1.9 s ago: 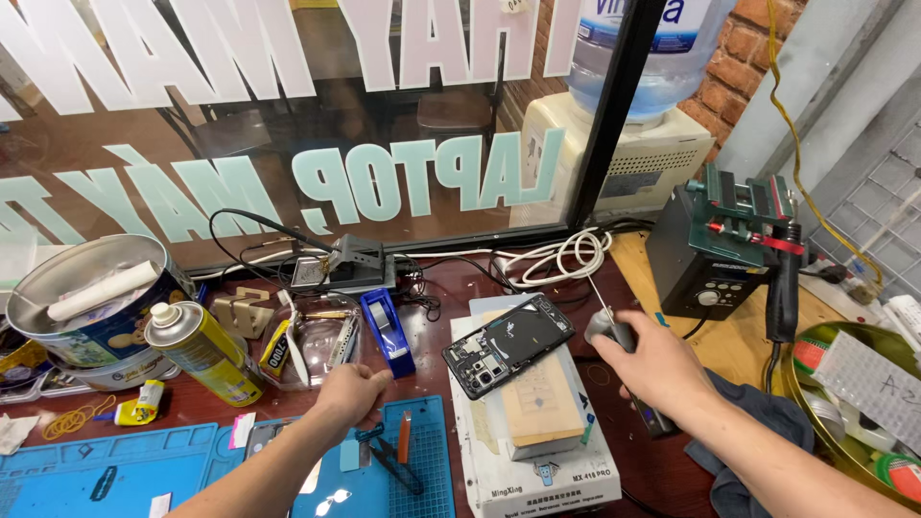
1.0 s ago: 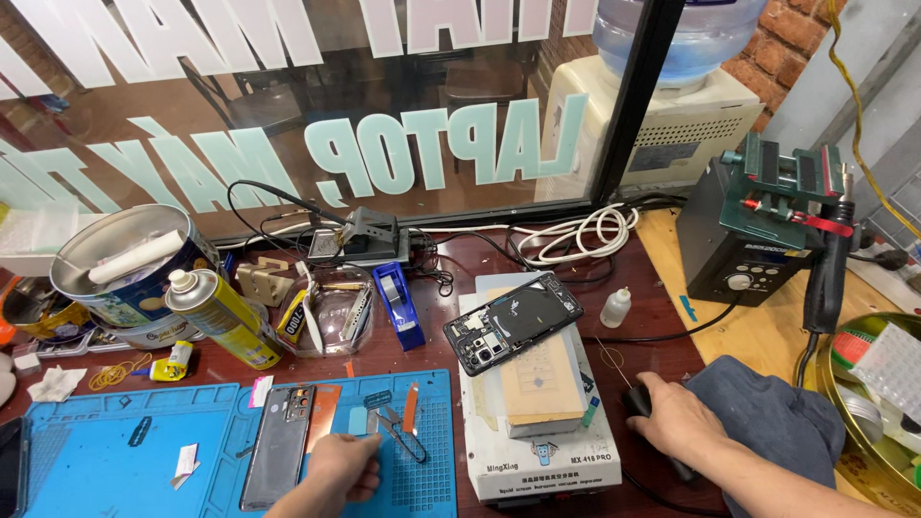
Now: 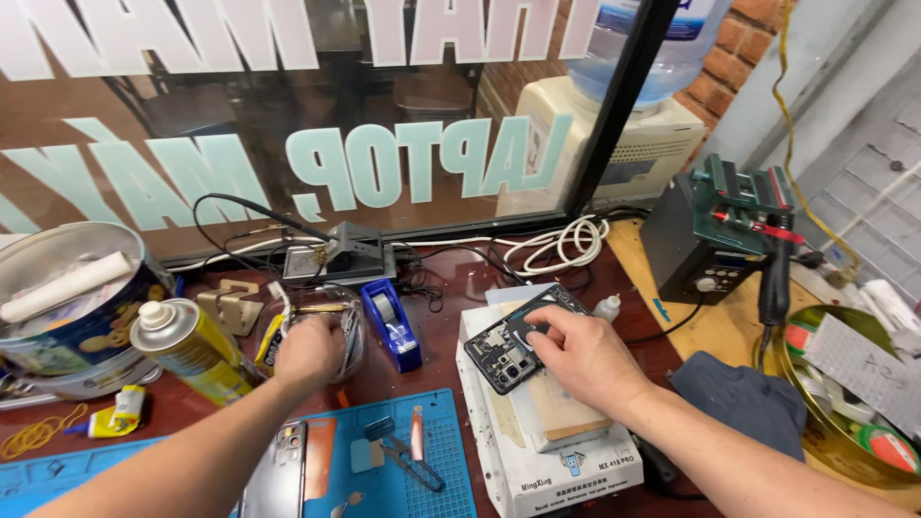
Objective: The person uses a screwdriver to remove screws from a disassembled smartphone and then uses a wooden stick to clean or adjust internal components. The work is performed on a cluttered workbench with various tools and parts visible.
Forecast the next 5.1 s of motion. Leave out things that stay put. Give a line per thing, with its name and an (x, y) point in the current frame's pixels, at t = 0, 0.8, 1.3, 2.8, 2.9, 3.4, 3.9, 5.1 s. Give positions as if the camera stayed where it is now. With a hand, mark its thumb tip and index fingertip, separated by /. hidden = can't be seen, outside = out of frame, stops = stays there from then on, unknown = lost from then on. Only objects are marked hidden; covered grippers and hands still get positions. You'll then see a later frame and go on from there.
opened black smartphone: (524, 338) (539, 337) (539, 337) (568, 342) (579, 349) (581, 370) stops
small brass screwdriver: (325, 307) (334, 245) (549, 304) (622, 413) (624, 420) (606, 299) (545, 291) (532, 289)
left hand: (336, 332)/(337, 328) (354, 275)/(344, 272) (496, 310)/(511, 319) (585, 331)/(521, 303) (593, 336)/(526, 301) (533, 324)/(500, 296) (521, 331)/(506, 314) (523, 335)/(504, 319)
right hand: (532, 338)/(529, 323) (663, 316)/(649, 321) (573, 288)/(563, 300) (592, 363)/(603, 384) (589, 373)/(603, 395) (610, 285)/(608, 272) (550, 277)/(547, 266) (532, 276)/(522, 271)

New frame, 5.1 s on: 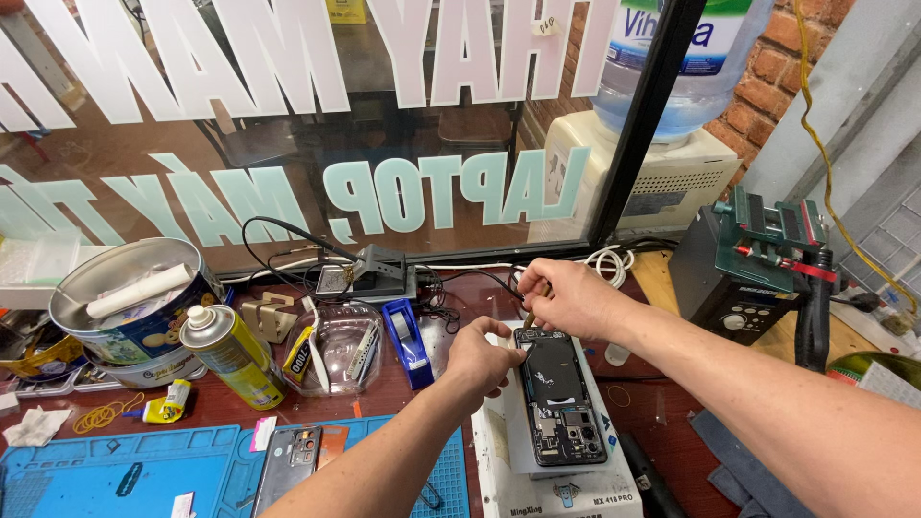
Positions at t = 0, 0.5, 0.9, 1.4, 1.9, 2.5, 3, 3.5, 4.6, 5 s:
small brass screwdriver: (532, 312) (523, 315) hidden hidden hidden hidden (519, 320) (523, 306) (569, 304) (576, 309)
left hand: (524, 357)/(508, 341) (522, 357)/(508, 339) (520, 340)/(518, 335) (520, 342)/(515, 339) (522, 338)/(518, 339) (519, 343)/(517, 344) (517, 344)/(506, 328) (515, 344)/(508, 330) (519, 333)/(514, 330) (482, 350)/(483, 357)
right hand: (533, 299)/(525, 295) (505, 308)/(526, 300) (518, 310)/(508, 303) (507, 303)/(507, 299) (499, 315)/(492, 307) (502, 306)/(488, 304) (515, 302)/(506, 297) (517, 312)/(507, 294) (567, 291)/(562, 277) (575, 297)/(569, 281)

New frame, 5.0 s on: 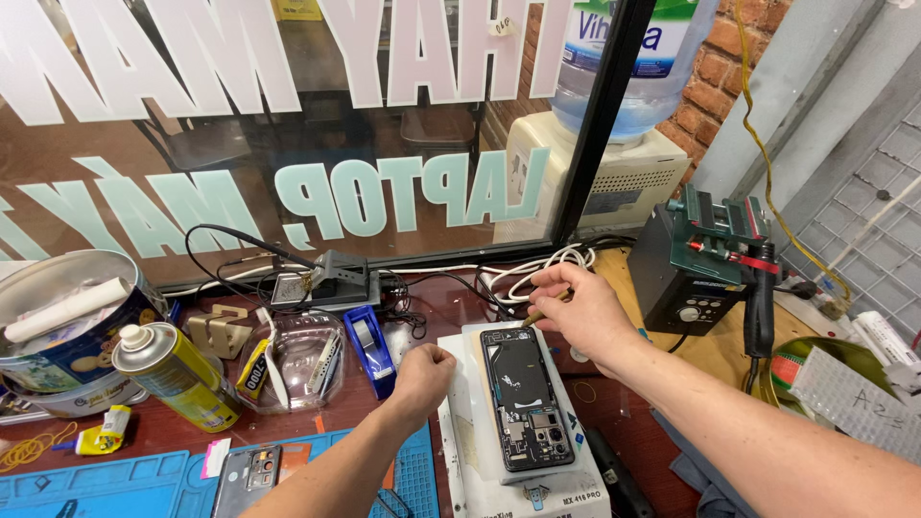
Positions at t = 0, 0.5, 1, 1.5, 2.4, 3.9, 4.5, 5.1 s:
small brass screwdriver: (541, 312) (526, 312) (512, 314) (506, 315) hidden (489, 313) (490, 313) (513, 293)
left hand: (451, 357)/(452, 364) (450, 349)/(451, 341) (488, 346)/(479, 335) (490, 350)/(484, 328) (492, 344)/(485, 336) (491, 345)/(484, 335) (490, 347)/(484, 332) (466, 339)/(463, 338)
right hand: (540, 301)/(533, 284) (526, 300)/(519, 285) (510, 302)/(502, 288) (507, 302)/(498, 292) (462, 319)/(455, 305) (489, 308)/(470, 296) (489, 305)/(476, 299) (513, 287)/(502, 275)

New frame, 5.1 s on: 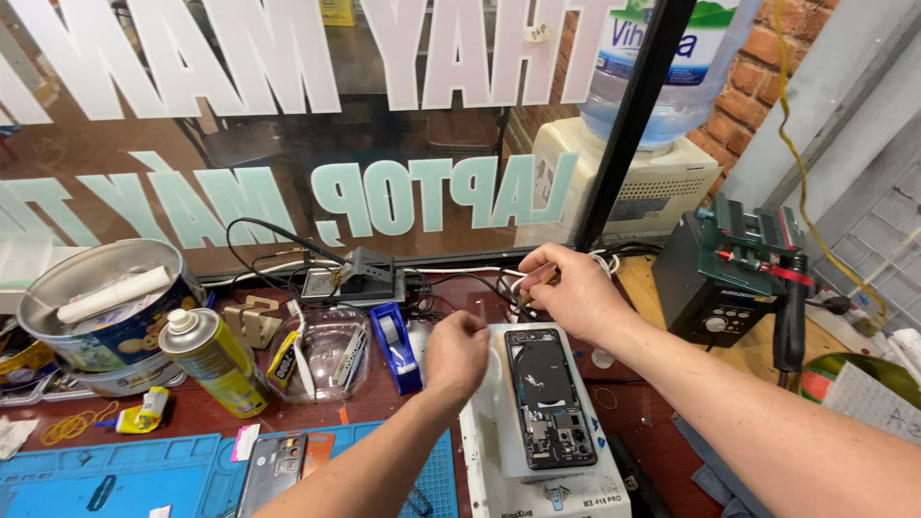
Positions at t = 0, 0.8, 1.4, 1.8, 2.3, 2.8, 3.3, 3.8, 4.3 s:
small brass screwdriver: (534, 289) (574, 312) (559, 314) (545, 311) (526, 305) (528, 310) (546, 310) (546, 309) (539, 304)
left hand: (483, 334)/(480, 333) (464, 342)/(469, 329) (520, 353)/(512, 325) (520, 357)/(509, 323) (518, 351)/(509, 320) (515, 334)/(515, 315) (532, 340)/(521, 323) stops
right hand: (534, 284)/(523, 272) (576, 304)/(571, 287) (560, 302)/(559, 289) (537, 295)/(528, 286) (536, 295)/(513, 286) (536, 292)/(518, 286) (544, 290)/(528, 282) (544, 295)/(530, 291) (532, 277)/(515, 277)

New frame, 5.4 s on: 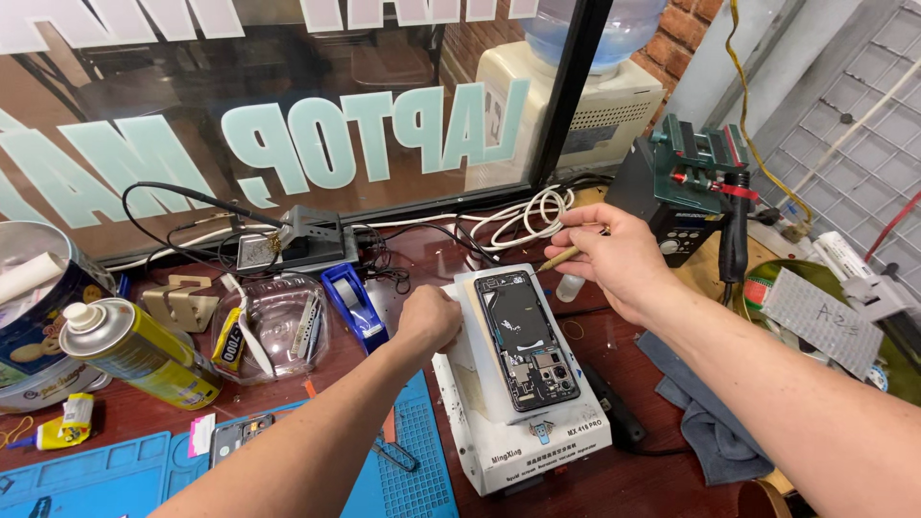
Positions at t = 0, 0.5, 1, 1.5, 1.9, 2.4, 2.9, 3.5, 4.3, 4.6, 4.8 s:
small brass screwdriver: (566, 255) (571, 247) (560, 251) (543, 251) (527, 256) hidden hidden (528, 252) (518, 247) (546, 238) (542, 245)
left hand: (451, 308)/(454, 320) (440, 274)/(441, 271) (528, 298)/(513, 268) (530, 298)/(521, 270) (536, 299)/(524, 270) (533, 298)/(526, 269) (531, 301)/(523, 272) (533, 301)/(525, 272) (532, 299)/(512, 265) (524, 291)/(508, 270) (514, 276)/(506, 272)
right hand: (569, 232)/(561, 220) (576, 223)/(564, 214) (564, 227)/(551, 220) (547, 230)/(537, 222) (527, 250)/(500, 233) (516, 233)/(506, 231) (516, 247)/(507, 234) (533, 250)/(506, 242) (531, 240)/(516, 231) (548, 230)/(530, 218) (545, 235)/(533, 212)

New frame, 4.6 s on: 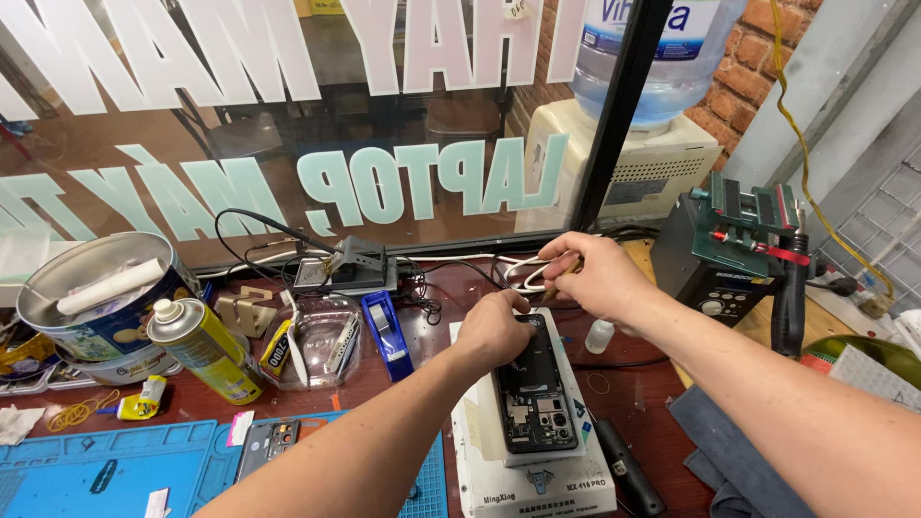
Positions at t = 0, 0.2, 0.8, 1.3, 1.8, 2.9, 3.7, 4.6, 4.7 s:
small brass screwdriver: (555, 283) (550, 290) (590, 298) (585, 327) (576, 310) (528, 297) (519, 301) stops
left hand: (533, 332)/(522, 311) (524, 317)/(519, 312) (460, 346)/(460, 345) (474, 319)/(458, 309) (510, 351)/(475, 325) (512, 351)/(476, 329) (512, 353)/(478, 332) (506, 324)/(502, 314) (508, 323)/(509, 309)
right hand: (557, 276)/(541, 263) (553, 280)/(544, 258) (588, 292)/(584, 271) (582, 319)/(575, 297) (575, 302)/(573, 281) (521, 282)/(528, 279) (509, 289)/(512, 286) (516, 287)/(498, 281) (520, 292)/(499, 287)

